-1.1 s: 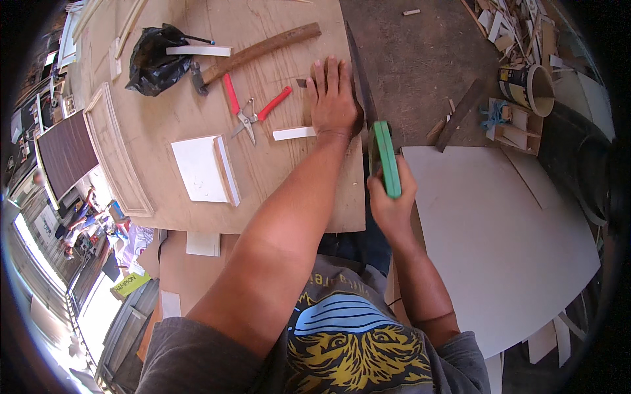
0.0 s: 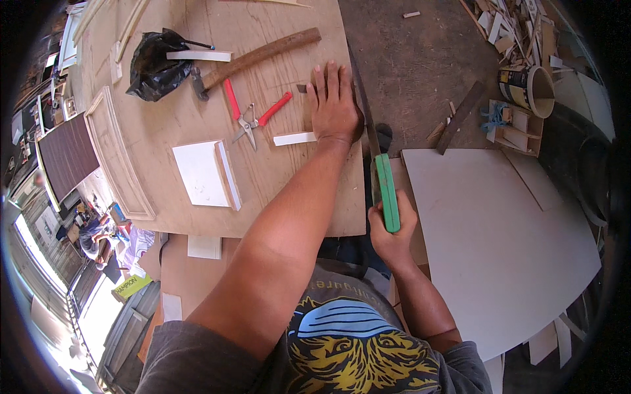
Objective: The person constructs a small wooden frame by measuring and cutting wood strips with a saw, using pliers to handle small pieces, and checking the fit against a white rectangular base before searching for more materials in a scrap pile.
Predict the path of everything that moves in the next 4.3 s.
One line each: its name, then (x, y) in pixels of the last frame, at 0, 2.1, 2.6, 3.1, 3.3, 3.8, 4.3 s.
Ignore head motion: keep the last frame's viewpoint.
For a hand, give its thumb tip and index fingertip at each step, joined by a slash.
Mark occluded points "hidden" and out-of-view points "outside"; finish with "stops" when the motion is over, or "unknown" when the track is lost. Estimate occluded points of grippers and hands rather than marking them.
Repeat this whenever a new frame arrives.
hand saw with green handle: (377, 153) (442, 149) (473, 179) (472, 193) (465, 201) (414, 248) (376, 340)
short wood strip with white face: (310, 137) (318, 134) (316, 138) (321, 150) (311, 151) (300, 141) (321, 150)
left hand: (347, 96)/(343, 67) (346, 93)/(338, 71) (339, 134)/(340, 121) (331, 118)/(336, 117) (319, 114)/(326, 120) (306, 121)/(313, 133) (323, 127)/(336, 143)
right hand: (376, 200)/(382, 197) (396, 181)/(404, 183) (412, 190)/(420, 195) (412, 196)/(420, 200) (410, 197)/(417, 200) (394, 204)/(400, 207) (395, 216)/(404, 220)

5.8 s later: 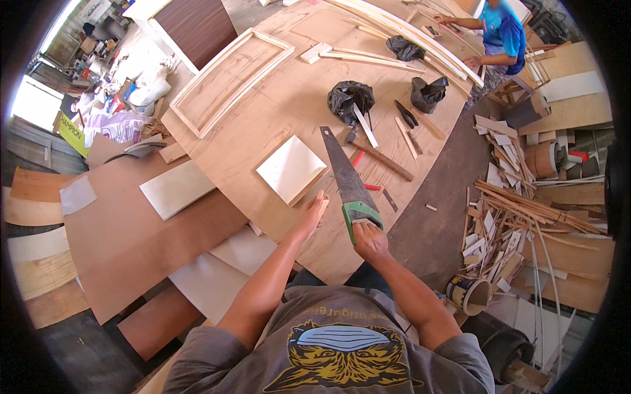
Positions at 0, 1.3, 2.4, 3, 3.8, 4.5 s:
hand saw with green handle: (350, 187) (362, 161) (331, 117) stops
short wood strip with white face: (315, 209) (327, 226) (339, 203) (321, 178) (298, 175) (289, 154)
left hand: (319, 192)/(326, 207) (322, 207)/(339, 209) (309, 188)/(319, 187) (286, 188)/(291, 179) (277, 192)/(283, 193) (262, 178)/(261, 180)
right hand: (357, 232)/(358, 229) (398, 198)/(395, 187) (364, 148)/(358, 136) (344, 183)/(338, 173) (319, 159)/(315, 153) (306, 153)/(301, 145)

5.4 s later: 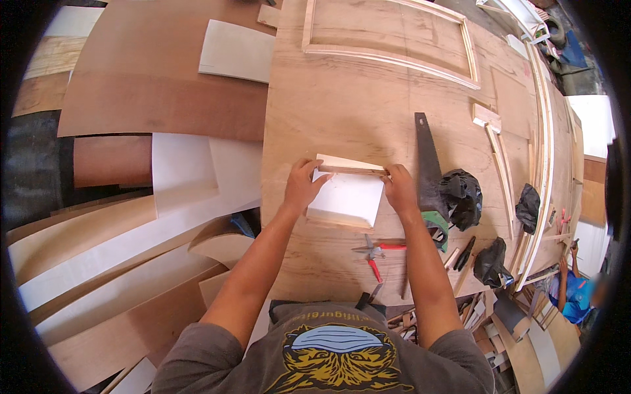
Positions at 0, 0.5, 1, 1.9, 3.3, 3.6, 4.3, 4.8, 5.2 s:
short wood strip with white face: (352, 170) (351, 164) (352, 163) (353, 163) (350, 154) (351, 154) (349, 161) stops
left hand: (327, 175)/(321, 163) (320, 157)/(316, 155) (318, 154)/(313, 154) (319, 154)/(314, 155) (313, 168)/(311, 161) (313, 167)/(311, 163) (320, 161)/(316, 159) (318, 164)/(315, 162) (306, 160)/(301, 168)
right hand: (383, 178)/(386, 169) (379, 176)/(383, 168) (379, 174)/(383, 166) (379, 175)/(383, 168) (378, 188)/(386, 176) (380, 187)/(386, 175) (382, 182)/(389, 173) (378, 182)/(386, 176) (367, 183)/(375, 174)

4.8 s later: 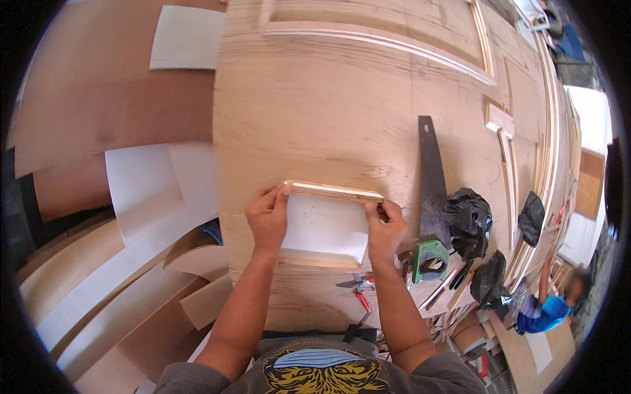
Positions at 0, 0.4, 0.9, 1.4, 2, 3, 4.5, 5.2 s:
hand saw with green handle: (433, 202) (433, 202) (433, 202) (433, 202) (433, 202) (432, 216) stops
short wood strip with white face: (334, 193) (332, 193) (328, 187) (328, 185) (330, 180) stops
left hand: (288, 189)/(284, 185) (273, 183)/(268, 191) (267, 169)/(263, 183) (266, 162)/(258, 187) (276, 162)/(269, 182) (343, 268)/(339, 258) (268, 253)/(262, 244) (296, 251)/(282, 234)
right hand: (368, 205)/(378, 196) (353, 207)/(363, 193) (363, 202)/(365, 180) (361, 198)/(362, 181) (367, 194)/(369, 177) (413, 267)/(419, 262) (370, 270)/(378, 255) (361, 250)/(373, 240)

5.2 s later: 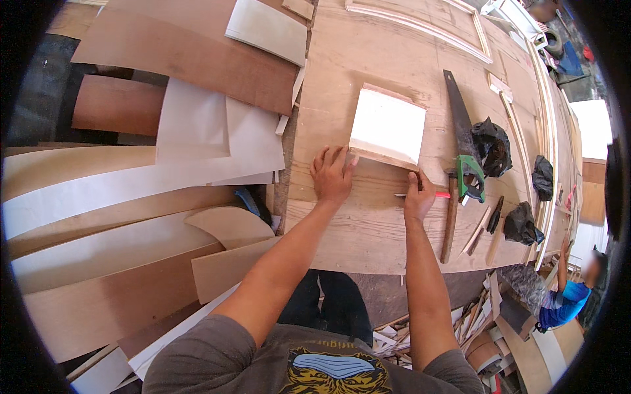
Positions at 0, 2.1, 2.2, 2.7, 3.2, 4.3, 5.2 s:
left hand: (357, 162)/(345, 148) (344, 152)/(334, 138) (344, 152)/(334, 138) (356, 202)/(349, 186) (400, 310)/(401, 301) (406, 351)/(404, 345) (420, 309)/(421, 308)
right hand: (410, 174)/(419, 169) (401, 170)/(412, 163) (401, 170)/(412, 163) (424, 234)/(425, 234) (413, 329)/(416, 329) (383, 375)/(383, 375) (413, 324)/(417, 324)

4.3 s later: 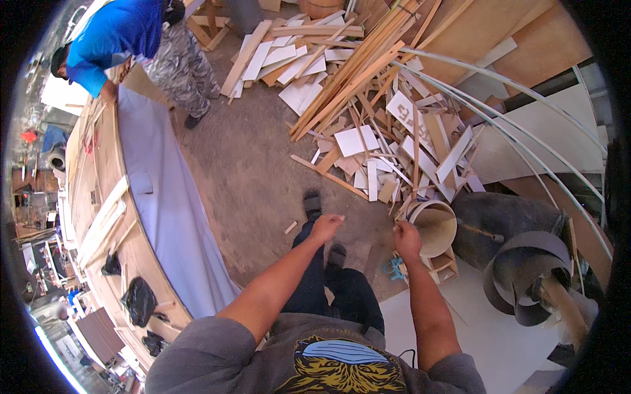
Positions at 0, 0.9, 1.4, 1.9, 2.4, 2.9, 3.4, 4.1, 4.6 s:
long thin wood strip with white face: hidden (355, 119) (355, 119) (355, 119) (355, 119) (370, 124) (351, 114) (340, 122) (334, 121)
white rectangular offcut board: (356, 140) (358, 136) (373, 134) (380, 137) stops
narrow white scrap strip: hidden (318, 137) (319, 138) (321, 138) (329, 137) (329, 132) (332, 127) stops
left hand: (343, 218)/(340, 218) (318, 156)/(316, 152) (310, 142)/(308, 141) (315, 140)/(315, 137) (316, 146)/(315, 141) (315, 143)/(314, 137) (338, 120)/(336, 120) stops
right hand: (397, 227)/(399, 223) (339, 150)/(338, 141) (352, 150)/(349, 145) (356, 156)/(355, 146) (359, 140)/(359, 137) (365, 132)/(368, 130) (349, 122)/(349, 127) (345, 127)/(346, 128) (354, 135)/(358, 130)

